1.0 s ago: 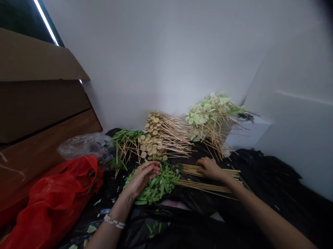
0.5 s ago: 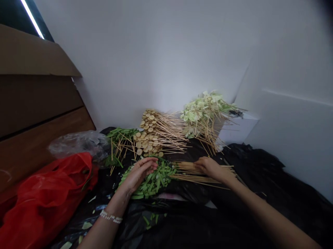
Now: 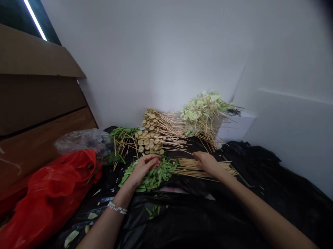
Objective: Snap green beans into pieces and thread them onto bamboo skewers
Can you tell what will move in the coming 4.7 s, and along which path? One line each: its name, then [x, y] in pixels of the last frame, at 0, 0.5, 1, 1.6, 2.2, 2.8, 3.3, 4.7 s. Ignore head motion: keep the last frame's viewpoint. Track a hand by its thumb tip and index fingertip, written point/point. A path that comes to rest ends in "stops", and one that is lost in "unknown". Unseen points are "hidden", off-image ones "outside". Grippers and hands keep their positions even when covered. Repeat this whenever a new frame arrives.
bamboo skewer: [191, 154] [169, 160] [170, 158] [170, 158] [171, 158] [171, 159] [168, 158] [166, 161]
green bean piece: hidden hidden hidden hidden [153, 165] [155, 158] [153, 154] [153, 153]
left hand: [159, 159]/[161, 158] [153, 159]/[155, 157] [154, 167]/[163, 161] [161, 165]/[158, 166] [158, 164]/[160, 164] [157, 161]/[158, 161] [154, 155]/[154, 153] [154, 156]/[152, 156]
right hand: [196, 157]/[193, 159] [177, 164]/[170, 158] [178, 164]/[171, 157] [177, 163]/[172, 158] [177, 162]/[172, 159] [177, 162]/[172, 159] [177, 162]/[170, 156] [177, 166]/[169, 160]

